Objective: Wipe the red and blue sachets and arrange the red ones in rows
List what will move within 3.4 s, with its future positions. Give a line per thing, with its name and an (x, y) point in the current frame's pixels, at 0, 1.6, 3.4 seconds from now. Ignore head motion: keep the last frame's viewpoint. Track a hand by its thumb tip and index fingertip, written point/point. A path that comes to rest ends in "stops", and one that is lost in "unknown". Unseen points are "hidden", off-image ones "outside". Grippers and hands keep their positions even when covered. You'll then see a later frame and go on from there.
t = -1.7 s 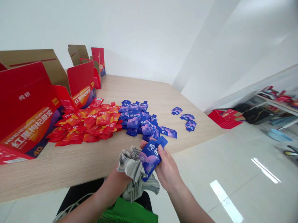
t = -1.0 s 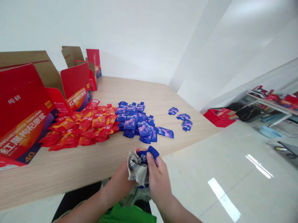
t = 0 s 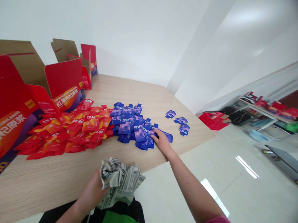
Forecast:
striped grey cloth: (120, 180) (120, 186) (126, 206)
blue sachet: (184, 129) (168, 131) (141, 183)
left hand: (122, 176)/(122, 175) (122, 168)/(125, 170) (143, 206)/(142, 187)
right hand: (152, 135)/(152, 130) (180, 141)/(174, 138) (141, 168)/(134, 167)

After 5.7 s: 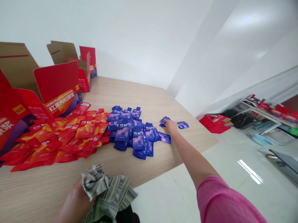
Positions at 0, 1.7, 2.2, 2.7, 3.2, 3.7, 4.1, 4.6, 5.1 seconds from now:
striped grey cloth: (109, 193) (120, 213) (121, 207) (121, 202) (130, 212) (123, 191) (123, 188) (123, 189) (120, 188)
blue sachet: (164, 121) (134, 182) (148, 190) (147, 197) (144, 174) (147, 136) hidden hidden hidden
blue sachet: (183, 125) (183, 125) (183, 125) (183, 125) (183, 125) (183, 125) (183, 125) (182, 125) (176, 122)
left hand: (99, 183)/(98, 184) (120, 193)/(123, 192) unknown
right hand: (162, 123)/(164, 122) (157, 163)/(154, 155) (154, 165)/(150, 150) (164, 167)/(152, 149) (151, 155)/(146, 148) (146, 132)/(146, 125) (158, 126)/(159, 121) (175, 128)/(177, 129) (191, 123)/(183, 124)

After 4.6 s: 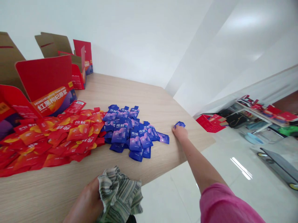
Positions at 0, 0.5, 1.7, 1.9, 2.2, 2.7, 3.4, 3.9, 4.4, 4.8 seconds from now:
striped grey cloth: (119, 193) (115, 194) (122, 212) (115, 192) (107, 184) (98, 194) (100, 189) (100, 191) (100, 192) (100, 193)
blue sachet: (180, 125) (175, 123) (149, 166) (143, 145) hidden hidden hidden hidden hidden hidden
pile of blue sachets: (128, 130) (128, 130) (128, 130) (128, 130) (130, 130) (139, 124) (142, 123) (146, 124) (144, 125) (150, 124)
left hand: (115, 189)/(116, 187) (115, 181)/(115, 178) (123, 210)/(128, 188) (116, 189)/(114, 173) (104, 181)/(102, 168) (94, 190)/(94, 180) (94, 192)/(95, 188) unknown
right hand: (173, 128)/(175, 129) (190, 125)/(182, 125) (152, 146)/(144, 139) (145, 129)/(148, 123) (120, 144)/(123, 128) (143, 127)/(143, 122) (115, 111)/(116, 108) (136, 104)/(140, 102) (138, 106)/(141, 102) (121, 143)/(118, 135)

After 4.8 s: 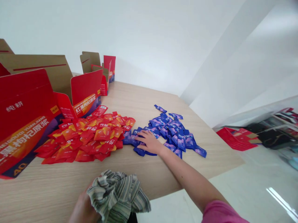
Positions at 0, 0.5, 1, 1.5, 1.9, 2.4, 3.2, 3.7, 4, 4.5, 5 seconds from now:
striped grey cloth: (118, 195) (118, 196) (119, 196) (120, 196) (121, 199) (87, 183) (91, 101) (66, 95) (53, 92) (86, 110) (117, 141)
pile of blue sachets: (167, 133) (179, 132) (178, 134) (178, 133) (180, 134) (174, 128) stops
blue sachet: (127, 138) (127, 138) (129, 137) (155, 134) (160, 134) (156, 142) hidden hidden hidden hidden hidden
open red cardboard box: (24, 124) (24, 124) (24, 124) (24, 124) (24, 124) (24, 124) outside outside outside outside outside
open red cardboard box: (79, 97) (79, 97) (79, 97) (79, 97) (79, 97) (79, 97) (68, 93) (48, 82) (36, 75) (42, 83) (42, 83)
right hand: (136, 148)/(134, 140) (156, 139)/(155, 132) (128, 154)/(127, 140) (151, 143)/(152, 135) (152, 139)/(154, 133) (98, 199)/(102, 166) (87, 95)/(90, 94) unknown

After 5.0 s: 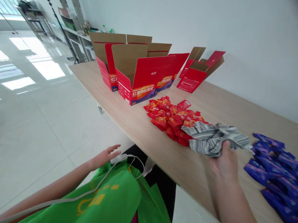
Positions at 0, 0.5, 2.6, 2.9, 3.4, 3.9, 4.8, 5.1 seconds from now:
striped grey cloth: (216, 138) (212, 141) hidden (236, 144) outside (175, 138) (113, 95) (113, 95)
open red cardboard box: (197, 72) (197, 72) (196, 65) (198, 64) (194, 67) stops
left hand: (121, 150)/(121, 146) (125, 157)/(125, 159) (198, 68)/(198, 61) (195, 79)/(197, 69) (158, 105)/(158, 95) (168, 153)/(180, 138) (136, 104)/(136, 94) (163, 116)/(163, 109)

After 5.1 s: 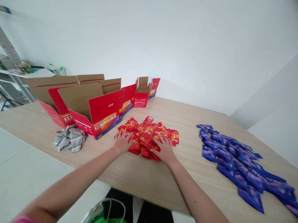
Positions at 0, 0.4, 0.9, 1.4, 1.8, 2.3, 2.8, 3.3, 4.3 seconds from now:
pile of red sachets: (147, 138) (159, 136) (163, 136) stops
red sachet: hidden hidden (151, 149) (135, 157) (118, 143) (116, 141) (112, 140) stops
red sachet: hidden hidden hidden hidden (136, 138) (132, 140) (120, 141) (121, 147) (121, 142)
red sachet: hidden hidden hidden hidden hidden (146, 142) (130, 146) stops
left hand: (134, 139)/(132, 132) (145, 135)/(144, 131) (136, 139)/(137, 140) (134, 153)/(135, 145) (118, 141)/(116, 135) (130, 147)/(135, 145) (120, 149)/(123, 143) (126, 139)/(129, 134) (140, 155)/(146, 150)
right hand: (151, 148)/(153, 138) (170, 144)/(171, 136) (153, 155)/(152, 147) (144, 147)/(143, 149) (139, 150)/(138, 142) (145, 148)/(142, 145) (127, 157)/(124, 153) (143, 153)/(142, 145) (157, 148)/(156, 144)

